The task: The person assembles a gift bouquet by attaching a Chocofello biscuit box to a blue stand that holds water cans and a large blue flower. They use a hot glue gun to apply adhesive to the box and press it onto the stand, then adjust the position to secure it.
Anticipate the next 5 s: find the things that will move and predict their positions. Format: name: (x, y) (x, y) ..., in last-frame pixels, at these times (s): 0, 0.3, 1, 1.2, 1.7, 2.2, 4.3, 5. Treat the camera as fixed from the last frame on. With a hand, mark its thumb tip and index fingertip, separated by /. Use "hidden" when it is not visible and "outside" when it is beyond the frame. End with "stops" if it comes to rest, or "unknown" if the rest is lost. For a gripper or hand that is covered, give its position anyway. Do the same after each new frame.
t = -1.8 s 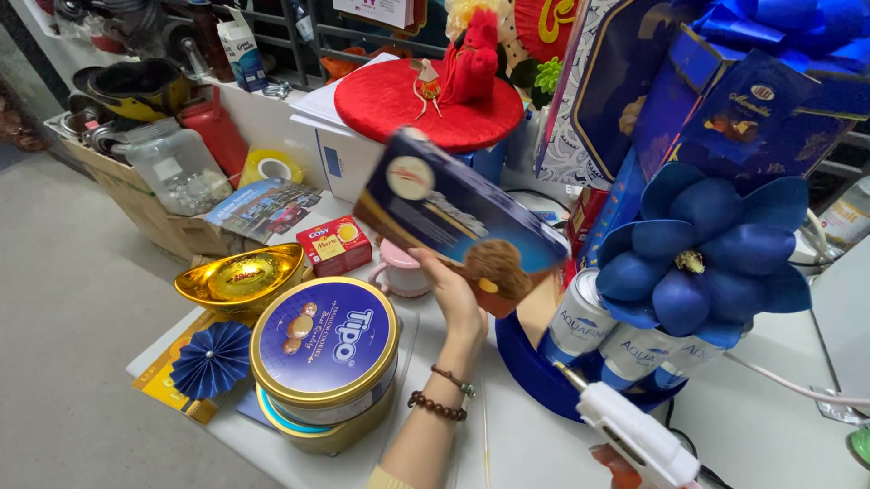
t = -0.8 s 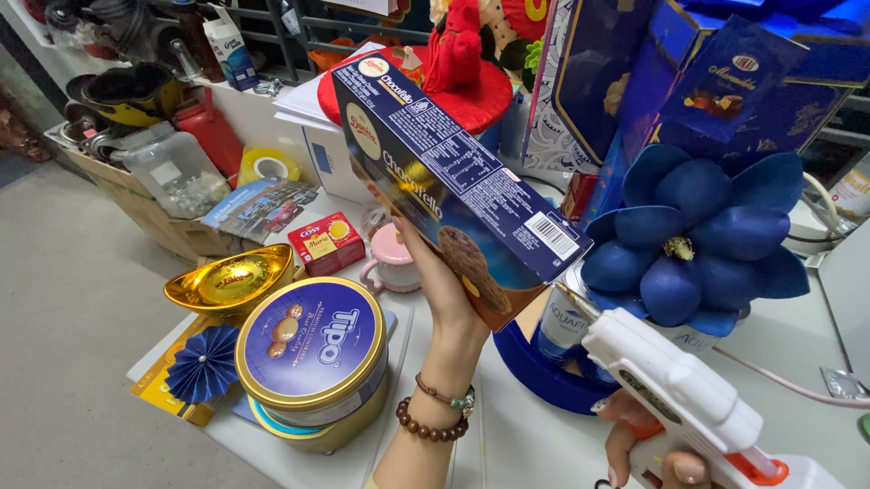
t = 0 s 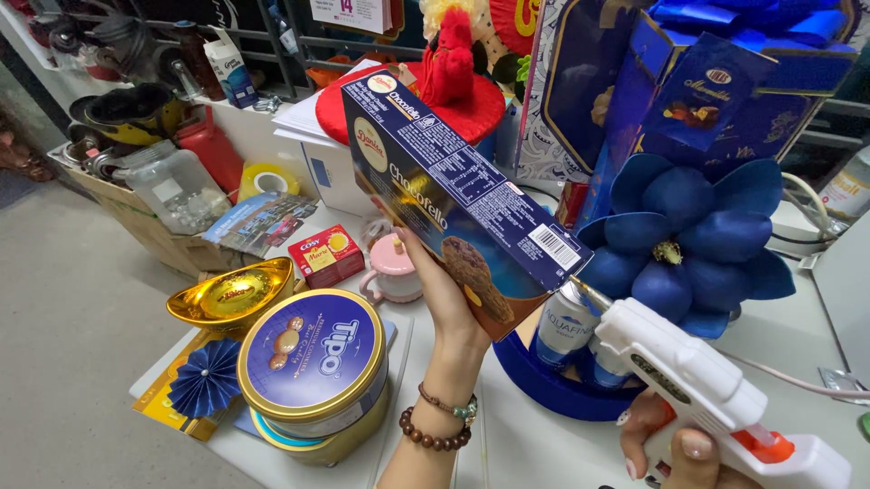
Chocofello biscuit box: (459, 204) (461, 203) (464, 204) (453, 210) (457, 209) (461, 206) (441, 216) (450, 218)
white hot glue gun: (687, 376) (697, 371) (715, 357) (717, 390) (670, 379) (684, 375) (600, 406) (625, 396)
left hand: (401, 231)/(441, 193) (402, 232)/(441, 193) (403, 231)/(445, 192) (386, 194)/(435, 206) (400, 236)/(442, 201) (407, 234)/(448, 200) (405, 242)/(450, 209) (407, 242)/(456, 206)
right hand: (670, 423)/(629, 423) (694, 415)/(649, 418) (720, 402)/(674, 390) (697, 414)/(660, 374) (671, 436)/(619, 399) (689, 424)/(646, 400) (594, 434)/(583, 409) (625, 427)/(616, 387)

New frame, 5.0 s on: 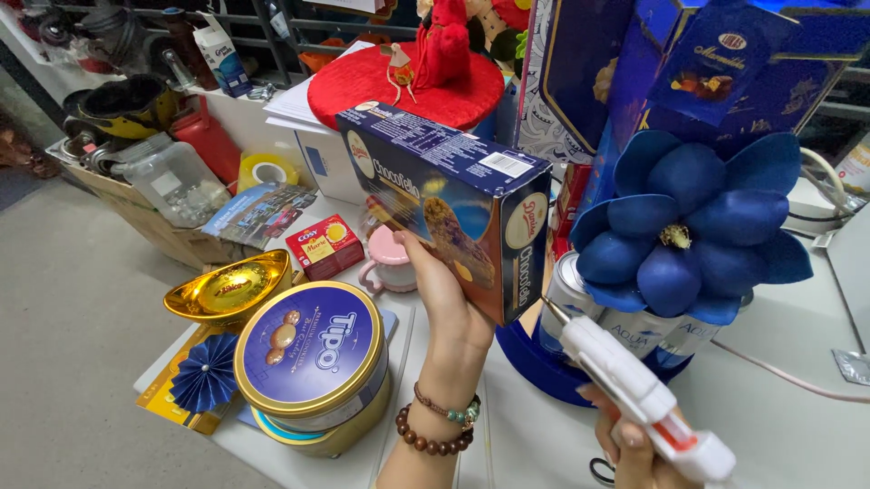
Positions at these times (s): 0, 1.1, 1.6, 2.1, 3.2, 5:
Chocofello biscuit box: (443, 206) (440, 208) (450, 211) (427, 170) (410, 176) (460, 201)
white hot glue gun: (629, 387) (623, 391) (636, 382) (631, 452) outside hidden
left hand: (397, 233)/(450, 193) (393, 233)/(451, 192) (404, 231)/(456, 195) (369, 224)/(389, 192) (372, 222)/(374, 201) (423, 236)/(433, 218)
right hand: (630, 419)/(620, 377) (623, 417)/(642, 382) (629, 408)/(628, 366) (674, 451)/(657, 445) (669, 437)/(699, 476) (727, 412)/(718, 432)

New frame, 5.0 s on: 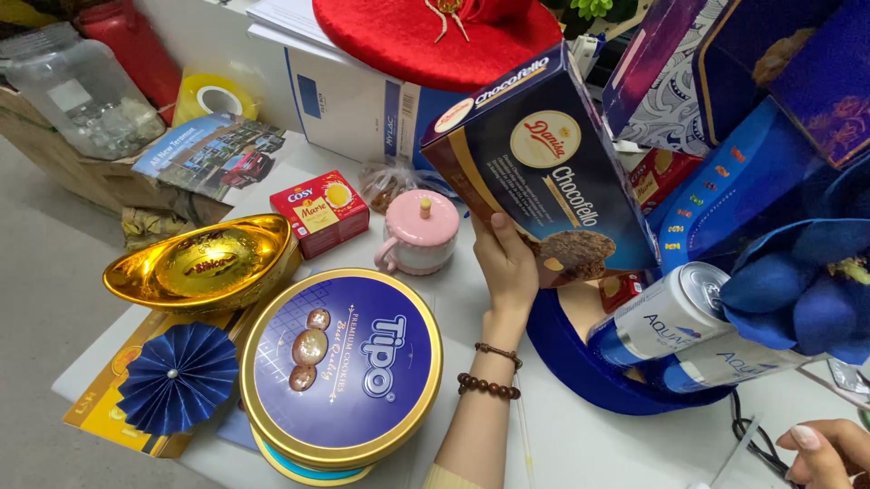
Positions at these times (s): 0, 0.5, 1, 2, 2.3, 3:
Chocofello biscuit box: (544, 177) (552, 181) (556, 188) (566, 185) (576, 188) (567, 182)
left hand: (496, 216)/(494, 192) (507, 222)/(492, 187) (516, 232)/(480, 195) (593, 225)/(501, 174) (606, 225)/(508, 169) (536, 218)/(498, 180)

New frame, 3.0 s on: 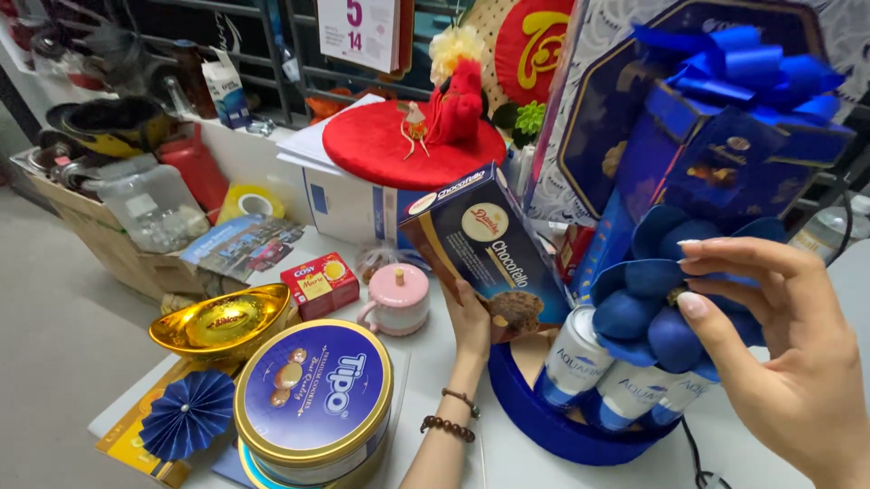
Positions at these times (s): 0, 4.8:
left hand: (461, 281)/(442, 255) (433, 259)/(434, 244)

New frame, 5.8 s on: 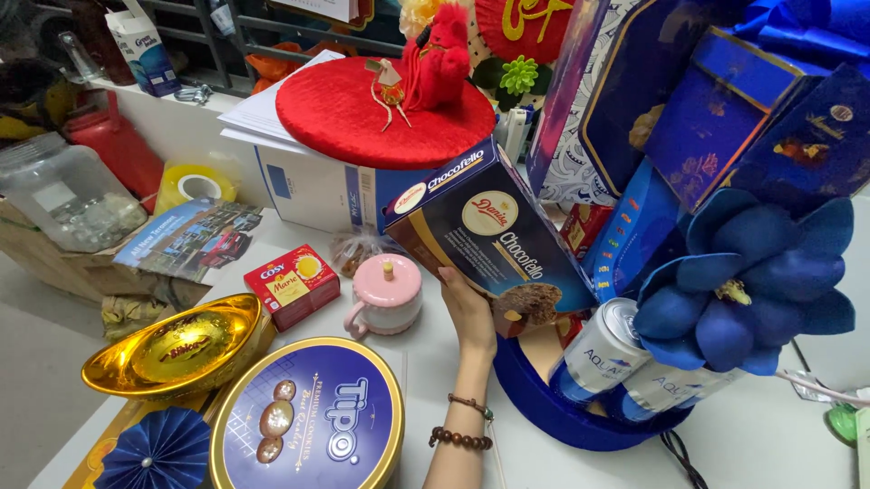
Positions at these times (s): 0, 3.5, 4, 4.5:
Chocofello biscuit box: (492, 240) (494, 250) (488, 257) (488, 266)
left hand: (437, 259)/(439, 236) (463, 293)/(481, 319) (458, 292)/(455, 280) (464, 300)/(468, 278)

